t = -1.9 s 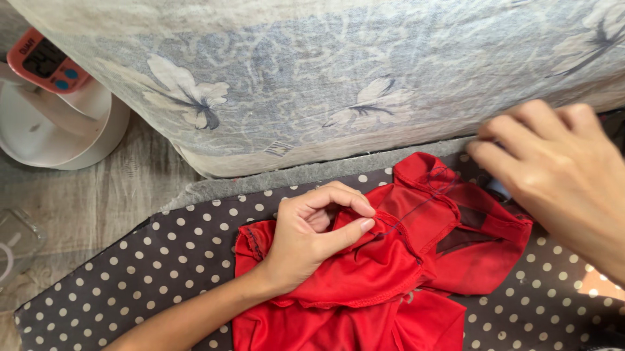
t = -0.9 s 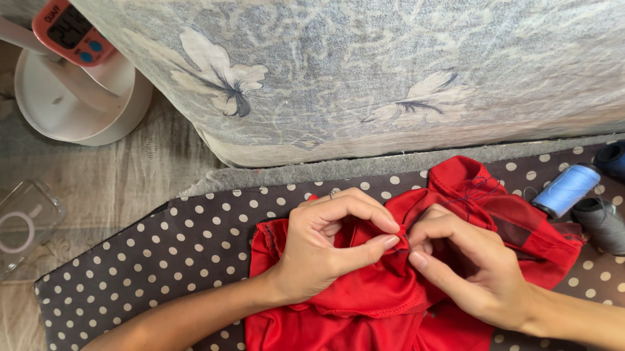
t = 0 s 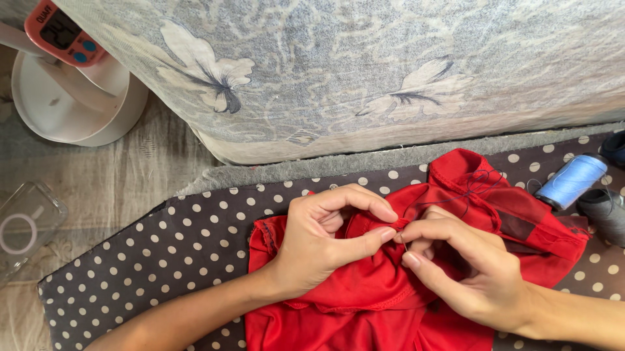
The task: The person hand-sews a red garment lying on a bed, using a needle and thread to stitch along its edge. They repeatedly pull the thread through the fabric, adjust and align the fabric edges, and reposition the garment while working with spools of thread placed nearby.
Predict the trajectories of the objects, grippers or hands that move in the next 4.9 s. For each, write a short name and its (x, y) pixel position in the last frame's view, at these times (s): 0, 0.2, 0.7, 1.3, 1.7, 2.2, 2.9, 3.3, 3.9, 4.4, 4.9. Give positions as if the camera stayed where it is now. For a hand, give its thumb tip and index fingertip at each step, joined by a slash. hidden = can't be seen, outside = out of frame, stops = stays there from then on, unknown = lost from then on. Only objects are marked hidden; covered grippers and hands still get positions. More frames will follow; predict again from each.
sewing needle with dark blue thread: (404, 245) (405, 241) (405, 240) (404, 239) (403, 236) (404, 236) (404, 236) (407, 231) (408, 228) (401, 240) (500, 145)
right hand: (410, 256)/(406, 234) (409, 254)/(408, 234) (408, 251)/(409, 234) (410, 252)/(408, 233) (410, 250)/(408, 232) (410, 251)/(408, 232) (408, 251)/(409, 231) (416, 245)/(415, 216) (423, 240)/(419, 216) (411, 243)/(407, 231) (530, 140)/(520, 133)

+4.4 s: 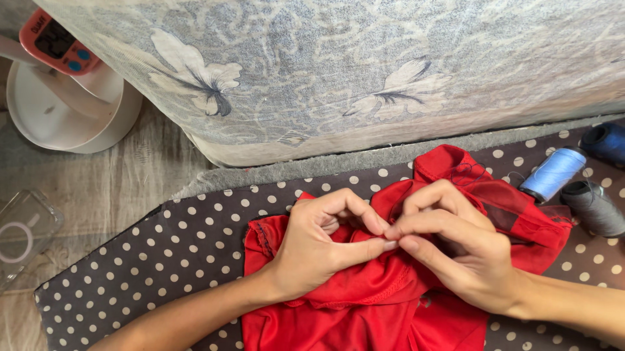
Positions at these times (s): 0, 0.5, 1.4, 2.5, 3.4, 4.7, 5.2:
sewing needle with dark blue thread: (393, 237) (484, 142) (405, 211) hidden (449, 212) hidden (486, 156)
left hand: (386, 244)/(378, 228) (374, 230)/(365, 206) (373, 229)/(361, 202) (373, 226)/(362, 200) (371, 223)/(370, 194) (368, 225)/(369, 200) (371, 230)/(370, 209)
right hand: (403, 240)/(398, 228) (513, 137)/(503, 131) (422, 222)/(411, 199) (420, 218)/(409, 196) (465, 211)/(468, 200) (418, 289)/(407, 256) (534, 188)/(500, 151)

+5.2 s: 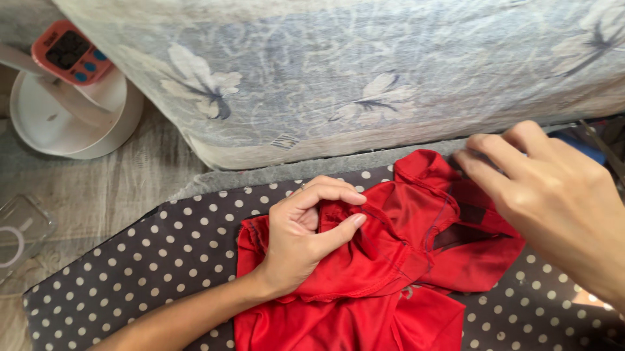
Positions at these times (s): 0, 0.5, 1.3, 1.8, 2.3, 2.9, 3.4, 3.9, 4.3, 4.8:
red garment: (373, 265) (366, 267) (370, 273) (371, 274) (374, 286) (381, 286) (381, 288) (374, 285) stops
sewing needle with dark blue thread: (455, 156) (428, 188) (382, 241) (385, 242) (386, 259) (388, 267) (387, 251) (388, 247) (385, 246) (390, 252)
left hand: (359, 222)/(358, 202) (358, 227)/(357, 212) (366, 247)/(368, 232) (362, 250)/(370, 239) (367, 283)/(372, 250) (372, 282)/(376, 264) (362, 276)/(374, 254) (360, 279)/(371, 254) (356, 270)/(366, 242) (370, 264)/(376, 248)
right hand: (495, 181)/(466, 151) (450, 210)/(443, 193) (405, 262)/(393, 230) (403, 261)/(392, 232) (395, 271)/(393, 255) (390, 276)/(388, 271) (386, 258)/(387, 260) (391, 252)/(384, 253) (385, 268)/(382, 260) (384, 270)/(389, 265)

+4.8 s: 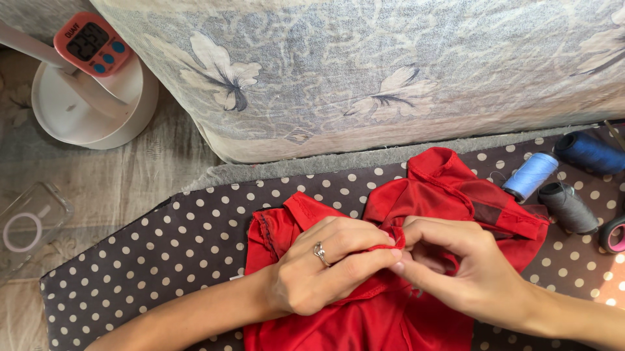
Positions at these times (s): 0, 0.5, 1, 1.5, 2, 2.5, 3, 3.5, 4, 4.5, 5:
red garment: (383, 283) (384, 279) (387, 272) (392, 268) (394, 268) (387, 271) stops
sewing needle with dark blue thread: (403, 250) (399, 240) (404, 207) (486, 134) (455, 133) (439, 188) (482, 136) stops
left hand: (384, 262)/(392, 246) (370, 262)/(383, 243) (371, 249)/(380, 239) (369, 229)/(367, 213) (372, 233)/(369, 220) (376, 244)/(375, 224) (374, 244)/(370, 231) (377, 244)/(370, 228) (377, 246)/(370, 232) (377, 245)/(377, 228) (373, 241)/(375, 229)
right hand: (397, 268)/(402, 263) (404, 242)/(403, 245) (417, 191)/(419, 196) (508, 138)/(494, 128) (488, 166)/(466, 136) (457, 188)/(447, 181) (532, 107)/(516, 114) (431, 207)/(411, 181) (412, 228)/(407, 214) (419, 219)/(418, 206) (439, 171)/(439, 155)

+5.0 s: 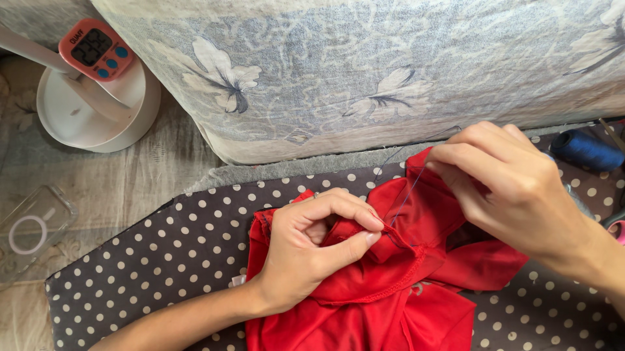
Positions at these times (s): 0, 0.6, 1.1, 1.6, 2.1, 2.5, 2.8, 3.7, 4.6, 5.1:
sewing needle with dark blue thread: (472, 138) (475, 136) (475, 136) (475, 136) (475, 136) (477, 134) (479, 133) outside outside (472, 321)
left hand: (371, 239)/(372, 227) (378, 250)/(373, 222) (374, 246)/(371, 221) (364, 225)/(355, 203) (373, 230)/(372, 217) (376, 247)/(380, 236) (378, 238)/(379, 225) (366, 349)/(374, 339) (312, 260)/(320, 232) (409, 288)/(421, 251)
right hand: (435, 170)/(435, 154) (403, 237)/(396, 223) (421, 187)/(409, 173) (412, 234)/(405, 218) (417, 211)/(414, 207) (443, 250)/(436, 239) (509, 168)/(479, 146) outside outside (445, 275)/(427, 254)

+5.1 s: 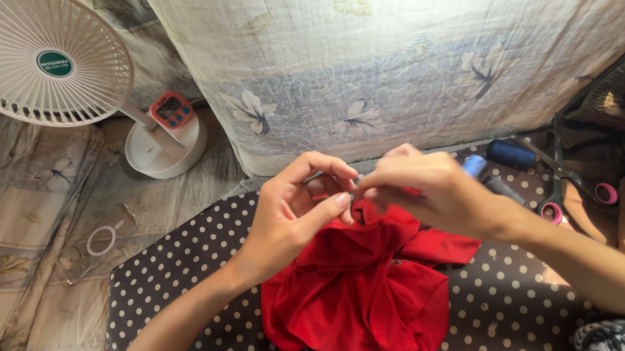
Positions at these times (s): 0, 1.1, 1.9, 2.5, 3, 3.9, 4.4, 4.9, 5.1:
red garment: (361, 263) (361, 263) (361, 263) (361, 263) (361, 263) (367, 244) (352, 249) (363, 253) (361, 253)
sewing needle with dark blue thread: (355, 187) (478, 86) (511, 97) (504, 105) (503, 78) (405, 140) (342, 174) stops
left hand: (343, 201)/(348, 179) (346, 211)/(356, 211) (310, 206)/(325, 205) (289, 192)/(298, 201) (350, 162)/(354, 172) (344, 171)/(355, 155) (329, 178)/(332, 167) (322, 190)/(324, 179) (329, 192)/(328, 176)
right hand: (372, 204)/(358, 189) (491, 85)/(481, 81) (520, 101)/(516, 96) (519, 103)/(520, 104) (516, 75)/(506, 74) (406, 155)/(399, 148) (357, 189)/(351, 186) (365, 194)/(359, 190) (368, 195)/(361, 189)

